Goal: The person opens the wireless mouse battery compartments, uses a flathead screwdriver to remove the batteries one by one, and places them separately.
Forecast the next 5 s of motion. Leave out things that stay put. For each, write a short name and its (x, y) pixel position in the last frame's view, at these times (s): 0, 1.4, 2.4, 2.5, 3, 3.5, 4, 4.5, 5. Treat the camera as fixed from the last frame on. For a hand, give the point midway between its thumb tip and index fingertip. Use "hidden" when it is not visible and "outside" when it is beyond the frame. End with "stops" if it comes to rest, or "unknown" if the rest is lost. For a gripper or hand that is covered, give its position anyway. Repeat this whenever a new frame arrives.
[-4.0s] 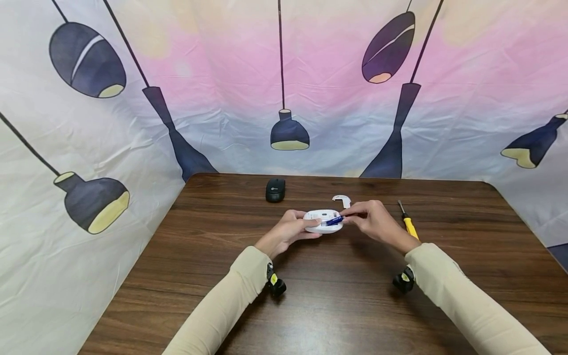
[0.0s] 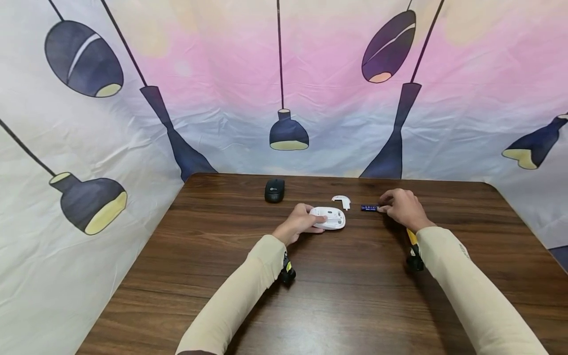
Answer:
black wireless mouse: (274, 190) (274, 190) (274, 190) (274, 190) (274, 190) (275, 191) (274, 194) (273, 198) (271, 207)
left hand: (317, 216) (314, 211) (291, 212) (284, 212) (261, 202) (262, 192) (263, 197) (261, 199) (262, 212)
right hand: (374, 205) (368, 206) (338, 195) (323, 197) (274, 203) (270, 194) (270, 198) (268, 201) (266, 211)

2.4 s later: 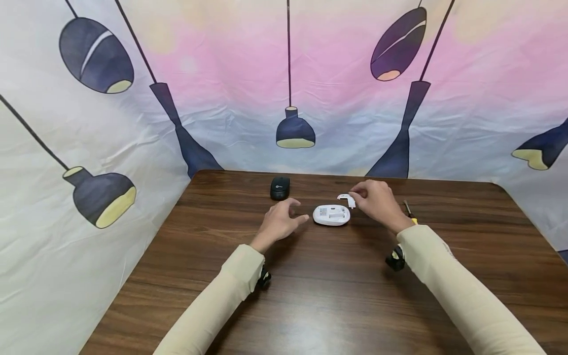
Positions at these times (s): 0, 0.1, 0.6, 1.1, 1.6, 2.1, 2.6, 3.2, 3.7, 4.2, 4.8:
black wireless mouse: (280, 188) (280, 188) (280, 188) (280, 189) (280, 192) (279, 195) (277, 205) (282, 218) (289, 231) (300, 240) (314, 246)
left hand: (297, 210) (290, 210) (267, 199) (268, 189) (269, 195) (267, 197) (268, 210) (271, 224) (278, 238) (289, 248) (302, 253)
right hand: (344, 194) (329, 195) (280, 201) (276, 192) (276, 196) (274, 199) (272, 209) (277, 223) (286, 234) (298, 245) (312, 251)

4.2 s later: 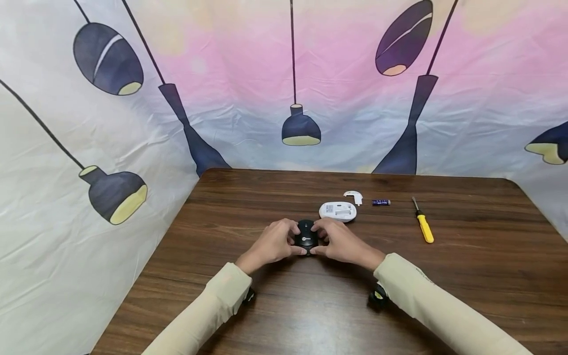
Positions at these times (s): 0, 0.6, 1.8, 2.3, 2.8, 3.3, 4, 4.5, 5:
black wireless mouse: (306, 237) (320, 242) (337, 248) (340, 249) (338, 245) (339, 236) stops
left hand: (295, 244) (308, 250) (325, 256) (327, 253) (328, 248) (330, 235) (330, 227) (330, 226) (330, 233)
right hand: (304, 242) (318, 248) (334, 251) (335, 252) (334, 246) (335, 236) (336, 228) (336, 222) (332, 226)

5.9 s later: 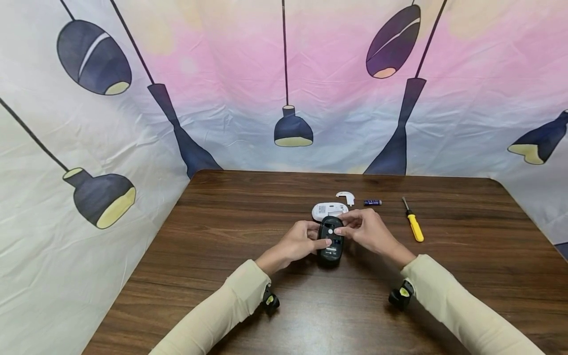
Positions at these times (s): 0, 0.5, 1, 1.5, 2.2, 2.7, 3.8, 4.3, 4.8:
black battery cover: (335, 222) (335, 219) (339, 215) (354, 222) (359, 225) stops
blue battery: hidden (338, 242) (338, 241) (333, 240) (334, 239) (334, 238) (332, 235) stops
right hand: (330, 226) (332, 222) (336, 217) (352, 222) (356, 225) (355, 220) (365, 213) (385, 207) (408, 223)

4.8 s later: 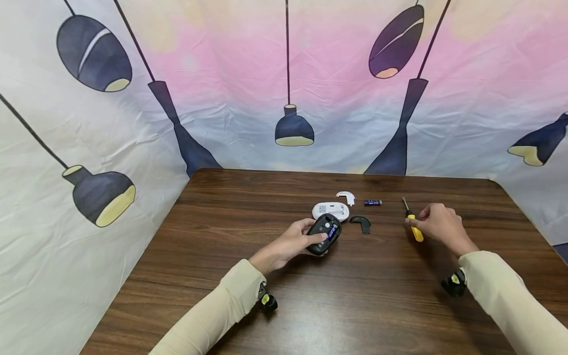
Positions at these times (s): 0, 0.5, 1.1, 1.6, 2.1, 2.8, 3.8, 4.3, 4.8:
black wireless mouse: (323, 235) (323, 232) (322, 228) (322, 224) stops
yellow-handled screwdriver: (413, 221) (413, 220) (416, 218) (412, 204) (397, 199) (377, 197) (359, 206) (356, 209) (364, 212)
left hand: (318, 232) (319, 233) (318, 228) (315, 223) (313, 222) stops
right hand: (408, 223) (408, 238) (416, 235) (419, 215) (406, 203) (383, 194) (359, 200) (355, 204) (368, 208)

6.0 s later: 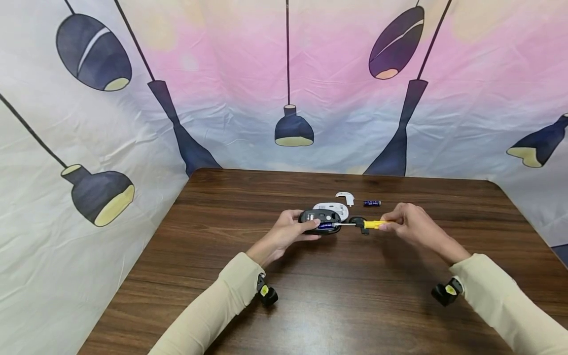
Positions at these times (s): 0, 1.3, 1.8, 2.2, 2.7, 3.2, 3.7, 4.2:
yellow-handled screwdriver: (367, 225) (365, 231) (367, 227) (379, 214) (397, 205) (407, 208) (408, 216) (409, 218)
right hand: (374, 226) (368, 235) (372, 231) (387, 220) (402, 216) (407, 224) (407, 230) (406, 232)

